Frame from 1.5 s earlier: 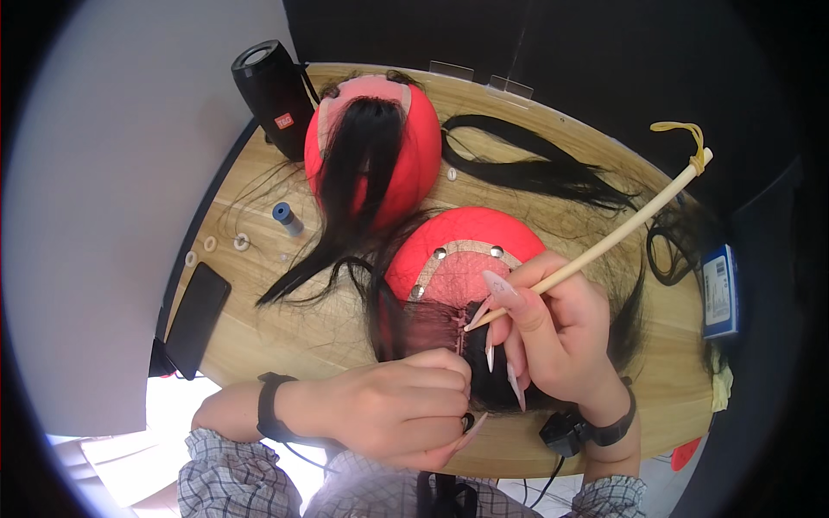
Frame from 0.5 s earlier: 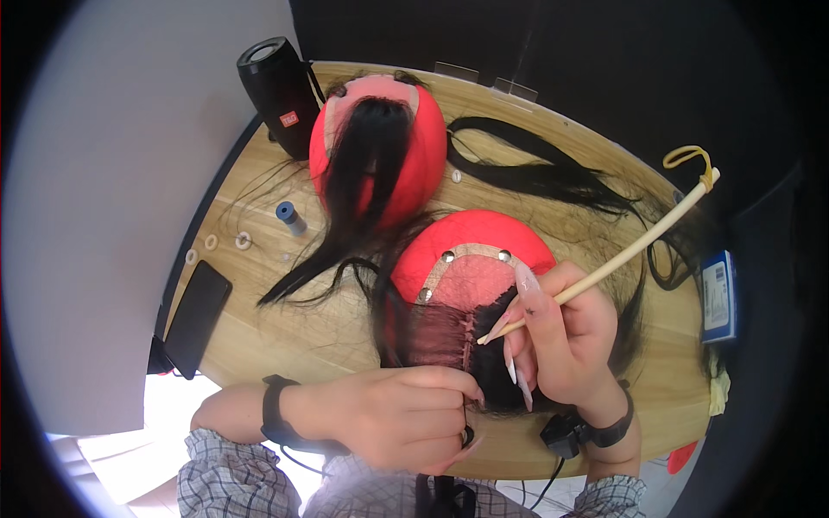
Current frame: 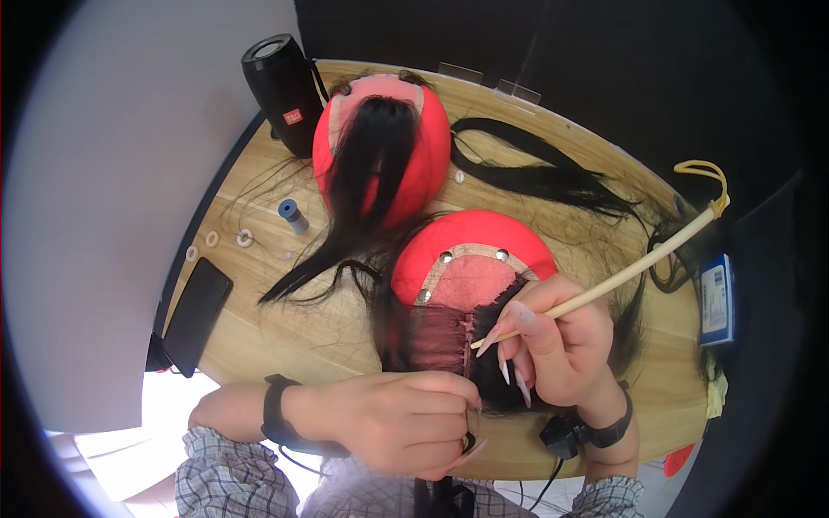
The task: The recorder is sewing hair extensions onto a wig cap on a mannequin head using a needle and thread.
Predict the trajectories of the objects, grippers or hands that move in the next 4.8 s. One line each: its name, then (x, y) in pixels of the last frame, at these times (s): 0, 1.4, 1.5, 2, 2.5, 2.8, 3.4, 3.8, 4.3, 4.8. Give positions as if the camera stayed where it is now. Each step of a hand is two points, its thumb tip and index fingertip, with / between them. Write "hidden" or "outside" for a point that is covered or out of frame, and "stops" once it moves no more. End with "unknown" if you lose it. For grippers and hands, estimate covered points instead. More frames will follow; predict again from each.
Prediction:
wooden-handled hook needle with rubber band: (613, 281) (610, 250) (609, 251) (611, 278) (648, 317) (639, 285) (646, 246) (632, 218) (648, 234) (709, 257)
thin lock of black hair: (469, 443) (464, 443) (465, 442) (465, 441) (462, 433) (450, 425) (362, 303) (347, 299) (235, 317) (108, 300)
left hand: (462, 451)/(452, 439) (460, 450)/(450, 440) (462, 450)/(451, 440) (465, 438)/(428, 442) (461, 432)/(437, 432) (446, 419)/(415, 426) (395, 365)/(380, 383) (337, 320)/(337, 352) (184, 230)/(213, 274) (43, 212)/(65, 245)
right hand: (528, 308)/(511, 326) (506, 308)/(506, 318) (504, 310)/(508, 316) (526, 289)/(526, 321) (501, 342)/(511, 327) (499, 329)/(510, 312) (509, 310)/(510, 296) (523, 285)/(503, 279) (530, 287)/(521, 279) (593, 265)/(586, 266)

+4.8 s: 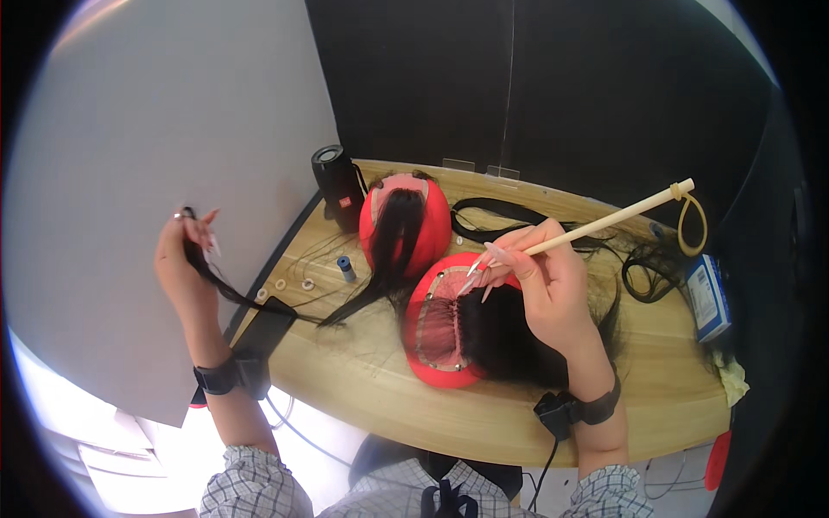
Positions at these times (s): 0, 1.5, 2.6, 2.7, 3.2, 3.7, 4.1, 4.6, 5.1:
wooden-handled hook needle with rubber band: (587, 229) (527, 303) (525, 281) (498, 289) (525, 270) (587, 243) (581, 231) (580, 250) (530, 283)
thin lock of black hair: (223, 287) (349, 303) (384, 319) (390, 323) (450, 234) (451, 242) (348, 299) (389, 294) (386, 328)
left hand: (182, 218)/(198, 245) (371, 203)/(376, 260) (405, 241)/(418, 280) (418, 248)/(431, 286) (379, 241)/(394, 276) (315, 214)/(328, 259) (332, 215)/(346, 258) (368, 296)/(370, 296) (460, 380)/(445, 377)
right hand: (507, 251)/(505, 253) (457, 295)/(457, 290) (475, 258)/(465, 208) (456, 279)/(439, 227) (498, 238)/(492, 230) (574, 224)/(571, 226) (562, 196)/(557, 192) (563, 207)/(516, 218) (516, 267)/(494, 271)

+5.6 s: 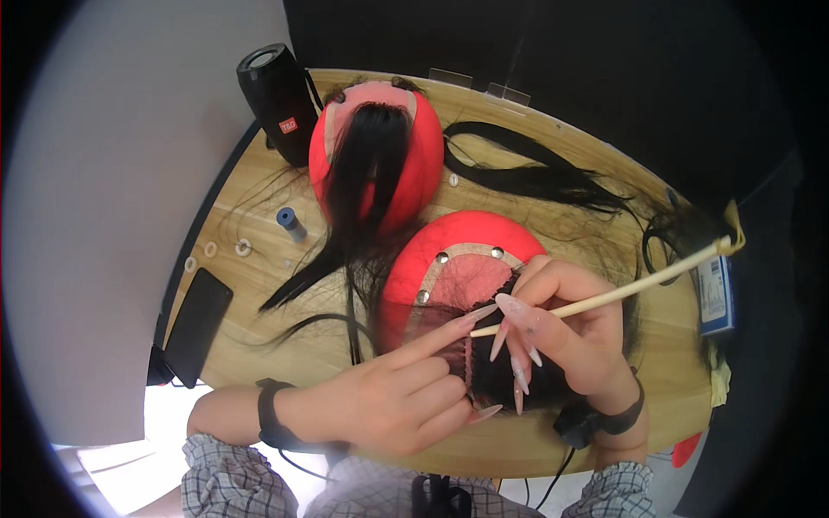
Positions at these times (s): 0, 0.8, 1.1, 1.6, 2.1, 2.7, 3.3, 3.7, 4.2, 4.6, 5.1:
wooden-handled hook needle with rubber band: (606, 298) (614, 291) (612, 277) (613, 285) (615, 281) (605, 266) (592, 241) (591, 235) (584, 233) stops
thin lock of black hair: (352, 330) (351, 328) (350, 328) (351, 328) (351, 327) (350, 327) (450, 358) (449, 345) (458, 340) (449, 344) (474, 419)
left hand: (464, 403)/(435, 404) (456, 412)/(417, 412) (455, 414)/(417, 412) (457, 418)/(418, 413) (455, 418)/(416, 413) (448, 415)/(415, 412) (444, 368)/(427, 375) (421, 375)/(416, 371) (421, 364)/(417, 359) (407, 370)/(413, 370) (459, 411)/(443, 413)
right hand: (518, 311)/(510, 315) (511, 320)/(506, 318) (513, 311)/(506, 313) (512, 314)/(508, 322) (512, 313)/(506, 322) (514, 304)/(507, 317) (521, 276)/(501, 313) (520, 276)/(497, 312) (521, 272)/(497, 310) (520, 269)/(496, 307) (522, 265)/(499, 303)

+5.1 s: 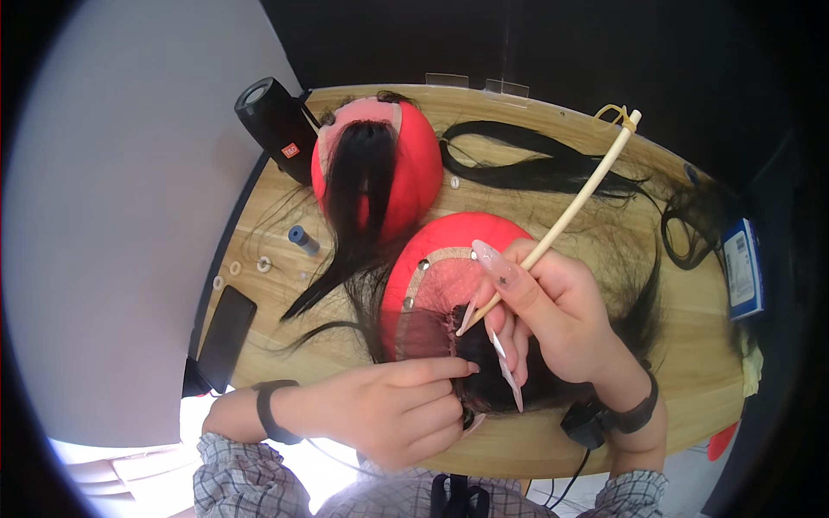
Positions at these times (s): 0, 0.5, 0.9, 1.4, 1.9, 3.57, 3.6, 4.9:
wooden-handled hook needle with rubber band: (561, 224) (563, 226) (574, 226) (588, 238) (583, 235) (587, 238) (586, 235) (581, 231)
thin lock of black hair: (468, 417) (464, 422) (469, 414) (470, 409) (469, 409) (468, 432) stops
left hand: (453, 409)/(438, 411) (460, 417)/(442, 415) (465, 410)/(457, 414) (465, 416)/(460, 411) (465, 415)/(453, 412) (466, 428)/(441, 429) stops
right hand: (500, 265)/(484, 303) (502, 267)/(484, 304) (490, 288)/(482, 306) (495, 293)/(478, 310) stops

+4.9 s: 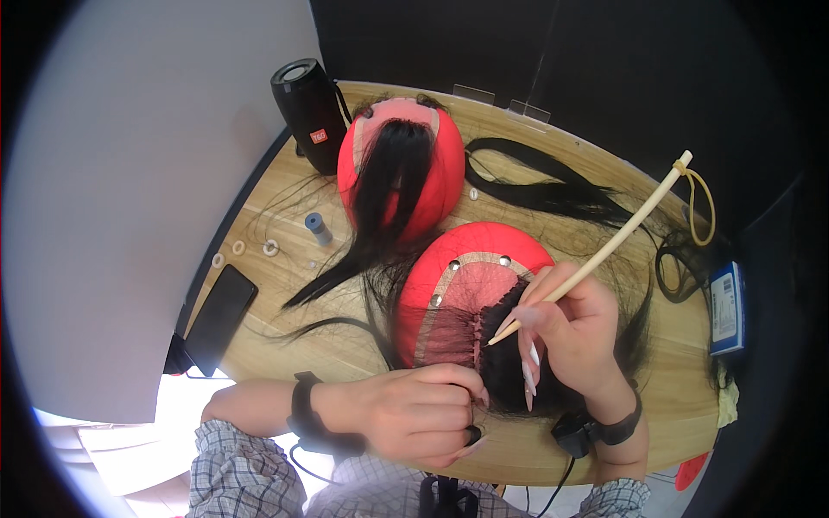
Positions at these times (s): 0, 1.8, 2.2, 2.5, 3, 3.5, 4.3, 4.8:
wooden-handled hook needle with rubber band: (604, 253) hidden (780, 244) (758, 298) (604, 365) (576, 396) (675, 286) (709, 315)
thin lock of black hair: (474, 435) (366, 298) (365, 309) (373, 224) (364, 348) (536, 277) (539, 158) (472, 224)
left hand: (473, 431)/(443, 431) (501, 343)/(455, 376) (448, 170)/(421, 233) (407, 91)/(396, 150) (473, 204)/(515, 222) (483, 232)/(527, 254) (260, 86)/(376, 159) (440, 151)/(438, 243)

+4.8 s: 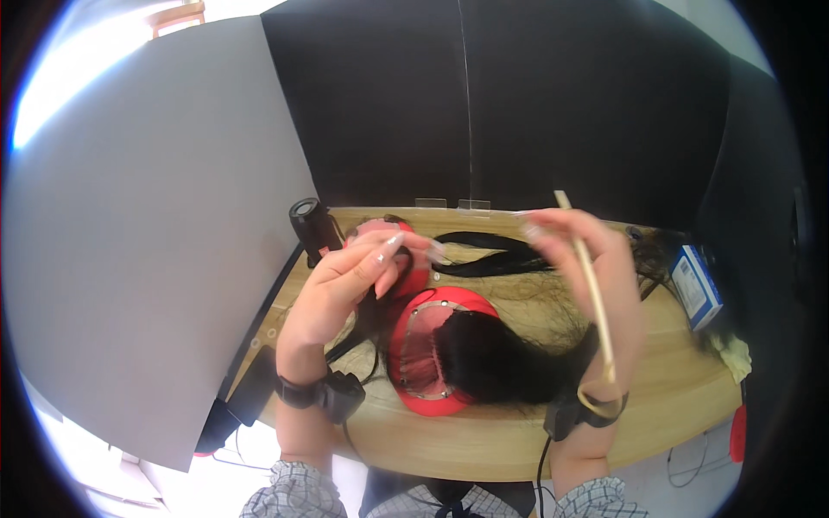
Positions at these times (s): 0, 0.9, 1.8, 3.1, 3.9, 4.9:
wooden-handled hook needle with rubber band: (592, 282) (611, 276) (496, 325) (504, 292) (509, 285) (513, 298)
thin lock of black hair: (402, 268) (391, 256) (379, 365) (422, 335) stops
left hand: (381, 242)/(392, 281) (334, 243)/(350, 291) (438, 271)/(453, 295) (447, 398)/(433, 394) (440, 397)/(427, 395) (439, 401)/(426, 400)
right hand: (543, 234)/(543, 216) (570, 241)/(564, 234) (455, 289)/(447, 259) (455, 324)/(452, 328) (459, 329)/(455, 334) (461, 335)/(462, 340)

